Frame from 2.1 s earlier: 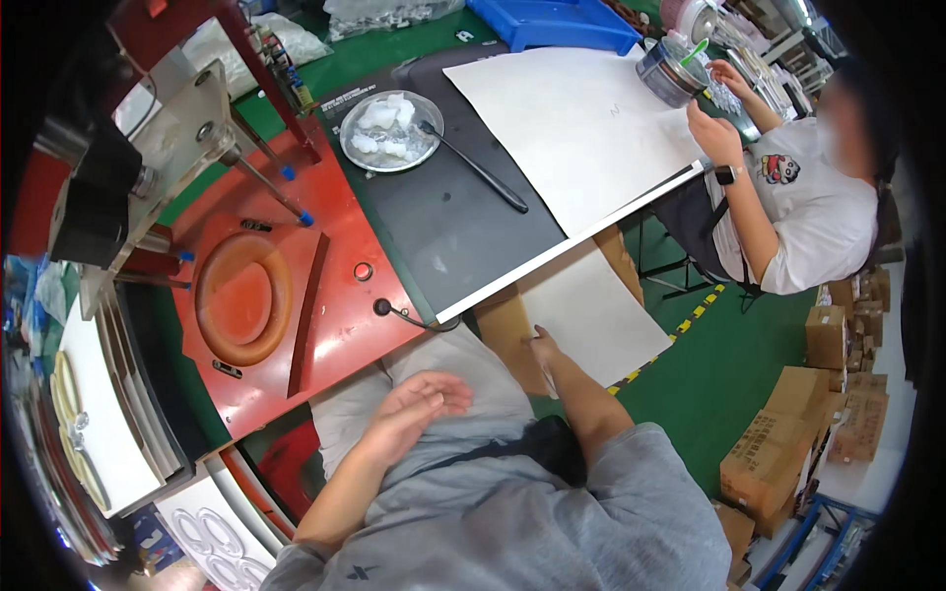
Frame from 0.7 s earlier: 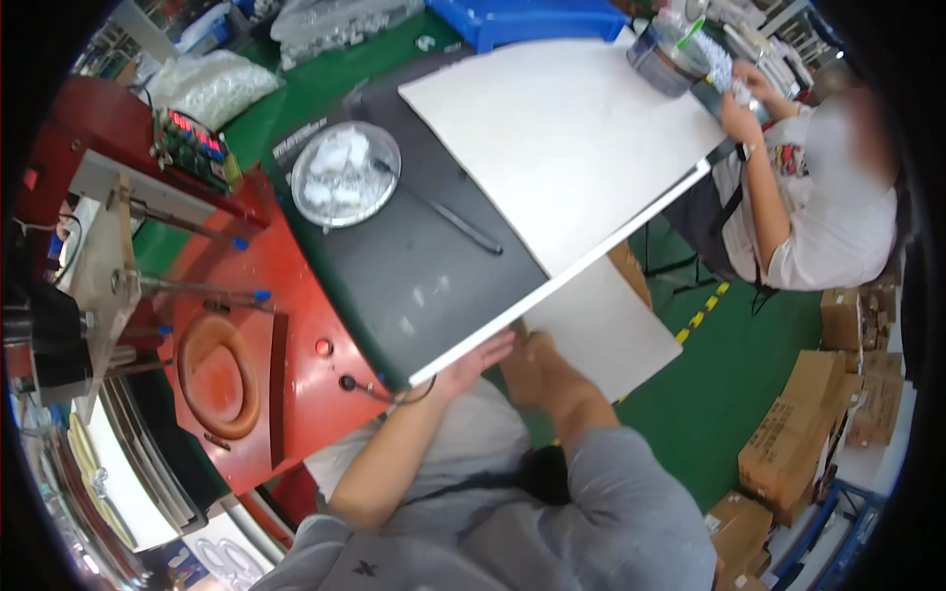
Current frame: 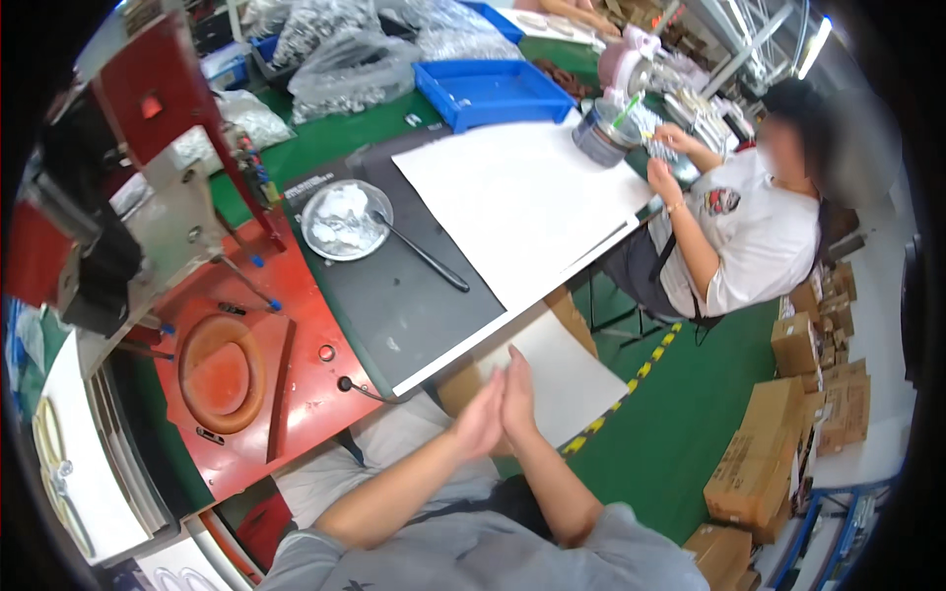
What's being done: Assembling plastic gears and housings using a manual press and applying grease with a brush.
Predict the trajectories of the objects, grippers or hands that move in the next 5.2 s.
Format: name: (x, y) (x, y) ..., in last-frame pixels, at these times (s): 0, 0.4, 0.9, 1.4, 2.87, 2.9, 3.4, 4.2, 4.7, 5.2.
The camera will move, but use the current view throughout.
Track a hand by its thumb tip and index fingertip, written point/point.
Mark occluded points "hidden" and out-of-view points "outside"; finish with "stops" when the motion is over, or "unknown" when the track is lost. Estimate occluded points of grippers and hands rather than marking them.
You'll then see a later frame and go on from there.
white plastic ring housing: outside outside outside outside (248, 590) (241, 589) (225, 398) (221, 374) stops
left hand: (497, 370)/(520, 364) (524, 489)/(539, 436) (336, 553)/(316, 520) unknown
right hand: (507, 361)/(503, 349) (549, 373)/(500, 375) (467, 327)/(445, 331) (416, 288)/(407, 294) (367, 317)/(360, 320) (367, 317)/(360, 320) (394, 305)/(387, 308) (410, 303)/(406, 307) (364, 319)/(365, 318) (359, 317)/(360, 318)

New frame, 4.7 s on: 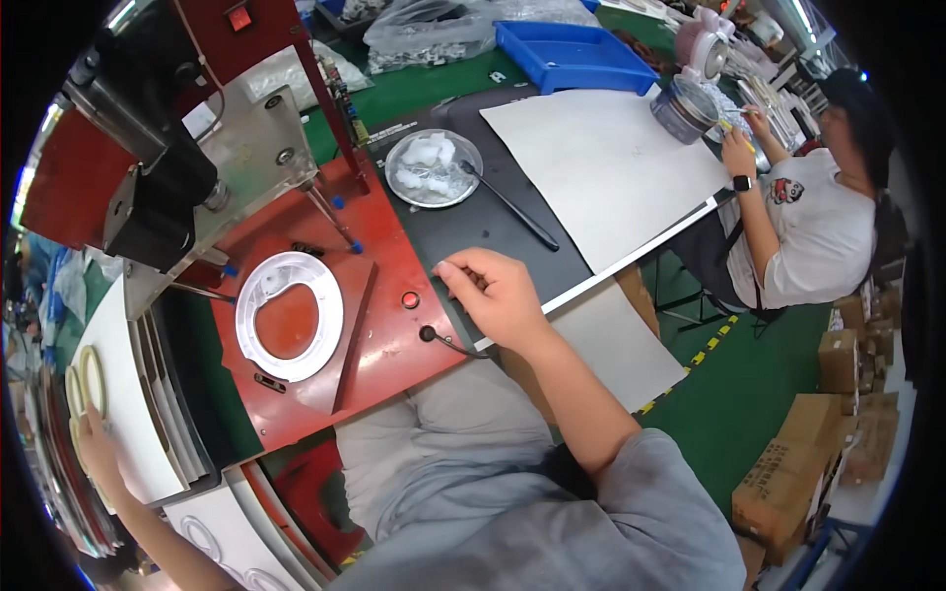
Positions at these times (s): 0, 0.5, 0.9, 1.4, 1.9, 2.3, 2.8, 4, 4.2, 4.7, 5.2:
yellowish ring gear with strap and metal clasp: (75, 393) (78, 393) (192, 480) (382, 416) (405, 420) (415, 421) (391, 405) (380, 420) (375, 460) (318, 458) (316, 475)
black grease brush: (511, 207) (511, 207) (511, 207) (511, 207) (511, 207) (511, 207) (511, 195) (506, 167) (512, 178) (542, 221) (460, 330)
left hand: (89, 407)/(89, 414) (92, 408)/(83, 399) (136, 467)/(112, 445) (346, 422)/(289, 366) (371, 449)/(363, 411) (398, 468)/(378, 430) (353, 447)/(336, 416) (343, 452)/(328, 418) (329, 459)/(322, 430) (272, 437)/(256, 405) (293, 446)/(275, 420)
right hand: (444, 270)/(444, 269) (439, 268)/(438, 269) (449, 260)/(439, 264) (434, 423)/(421, 409) (450, 448)/(461, 388) (470, 427)/(470, 372) (526, 217)/(541, 204) (529, 175)/(529, 168) (539, 186)/(540, 179) (582, 237)/(557, 235) (535, 329)/(517, 309)

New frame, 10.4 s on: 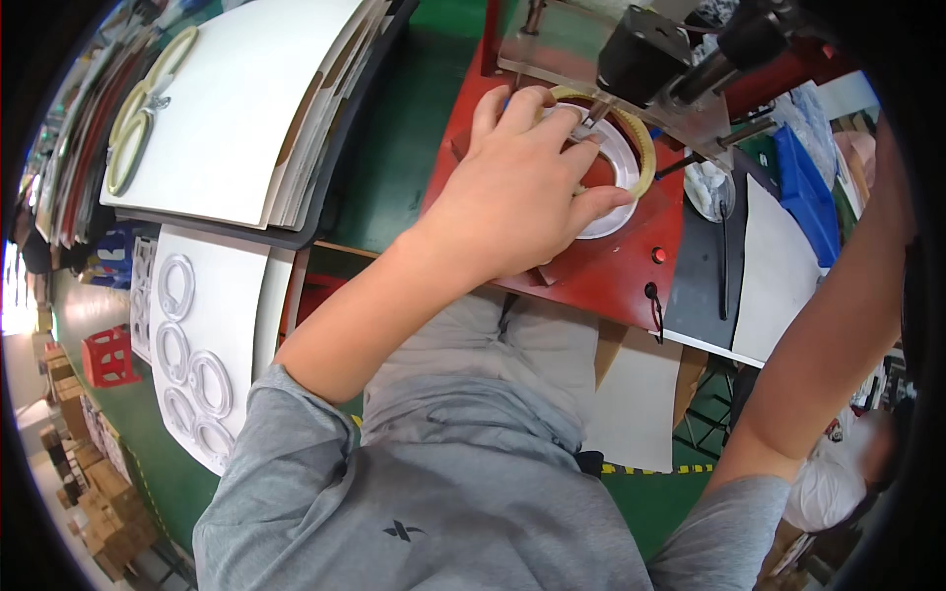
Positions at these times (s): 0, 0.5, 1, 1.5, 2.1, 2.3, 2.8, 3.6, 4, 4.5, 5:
yellowish ring gear with strap and metal clasp: (597, 145) (588, 149) (588, 149) (588, 149) (588, 149) (588, 149) (588, 149) (588, 149) (589, 148) (587, 146) (576, 150)
left hand: (608, 196)/(594, 149) (487, 172)/(508, 137) (382, 185)/(381, 160) (391, 188)/(392, 163) (496, 280)/(437, 117) (550, 352)/(496, 105) (466, 283)/(440, 76) (405, 168)/(422, 148) (553, 213)/(560, 196) (556, 203)/(561, 189) (517, 206)/(524, 197)
right hand: (228, 145)/outside (815, 206)/(892, 220) (637, 295)/(656, 268) (633, 304)/(651, 271) (530, 406)/(580, 231) (473, 439)/(502, 238) (449, 479)/(442, 274) (570, 372)/(570, 307) (631, 220)/(628, 184) (615, 211)/(609, 188) (597, 217)/(590, 193)

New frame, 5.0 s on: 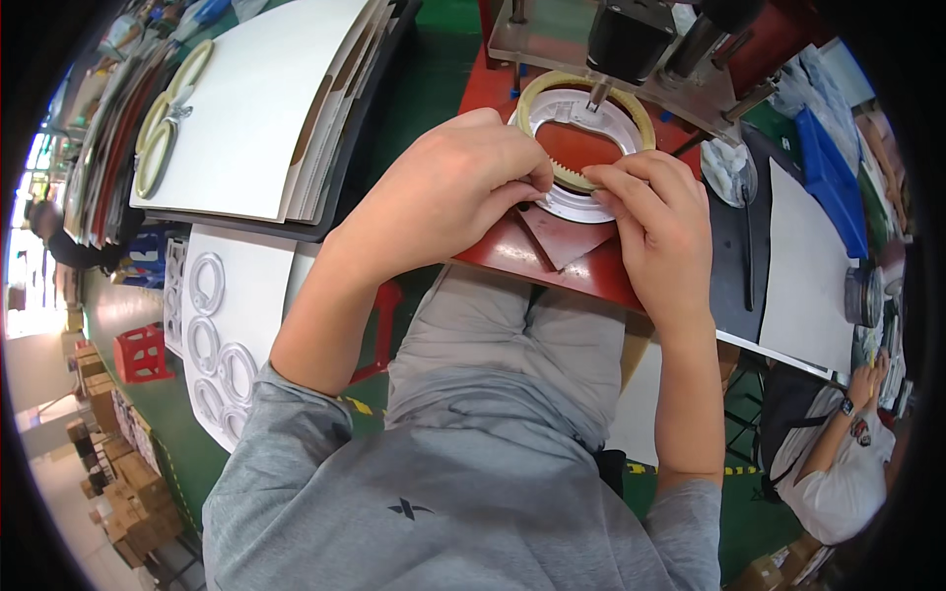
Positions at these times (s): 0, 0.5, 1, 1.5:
left hand: (527, 190)/(533, 182) (525, 189)/(528, 177) (519, 225)/(540, 200) (502, 214)/(533, 184)
right hand: (611, 201)/(602, 175) (611, 199)/(605, 176) (616, 201)/(610, 178) (601, 217)/(590, 190)

